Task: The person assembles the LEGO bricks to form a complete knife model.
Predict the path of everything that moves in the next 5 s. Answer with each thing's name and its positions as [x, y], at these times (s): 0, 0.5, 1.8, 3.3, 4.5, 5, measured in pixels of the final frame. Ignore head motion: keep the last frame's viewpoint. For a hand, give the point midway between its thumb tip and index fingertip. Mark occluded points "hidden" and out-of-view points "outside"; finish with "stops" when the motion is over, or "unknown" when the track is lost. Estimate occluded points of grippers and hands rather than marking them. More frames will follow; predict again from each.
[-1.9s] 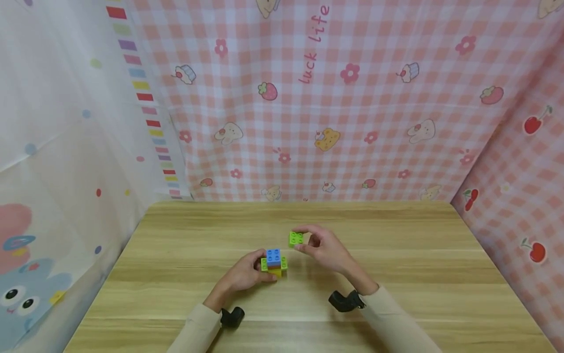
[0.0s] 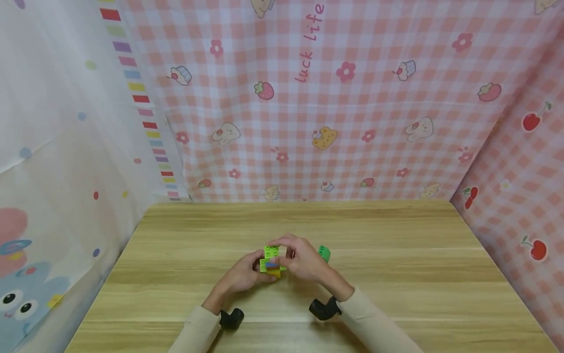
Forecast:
right hand: [268, 250] [268, 249] [268, 250] [308, 240] [316, 248] [316, 248]

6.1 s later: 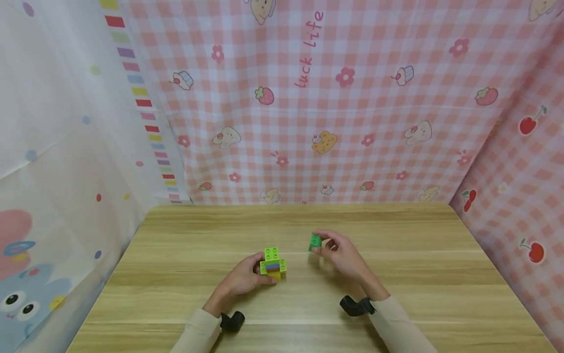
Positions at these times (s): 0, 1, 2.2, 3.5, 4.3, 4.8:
dark green sloped LEGO brick: [315, 242] [280, 239] [271, 248] stops
right hand: [310, 238] [277, 235] [267, 245] stops

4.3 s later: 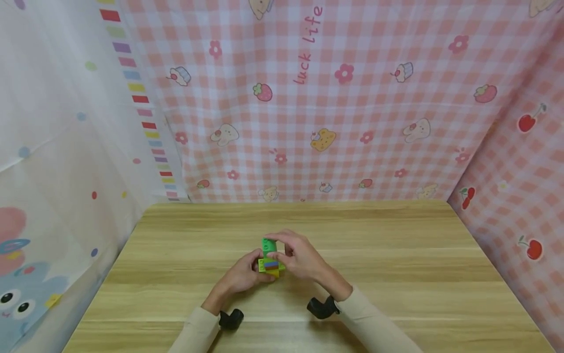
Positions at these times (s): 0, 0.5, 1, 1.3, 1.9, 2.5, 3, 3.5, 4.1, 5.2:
yellow, lime and blue LEGO assembly: [271, 268] [272, 267] [272, 268] [271, 268] [271, 268] [275, 264] [284, 262] [291, 262] [297, 263] [300, 265]
lime green square LEGO brick: [269, 258] [270, 258] [270, 259] [270, 260] [270, 258] [276, 246] [285, 238] [292, 238] [297, 240] [299, 242]
dark green sloped LEGO brick: [270, 247] [270, 248] [270, 248] [270, 248] [269, 247] [275, 233] [284, 228] [291, 228] [297, 230] [299, 234]
left hand: [273, 265] [272, 264] [272, 265] [271, 266] [272, 266] [273, 259] [281, 251] [288, 250] [295, 250] [301, 254]
right hand: [266, 243] [266, 245] [267, 244] [266, 245] [268, 246] [276, 237] [285, 234] [291, 236] [297, 238] [297, 239]

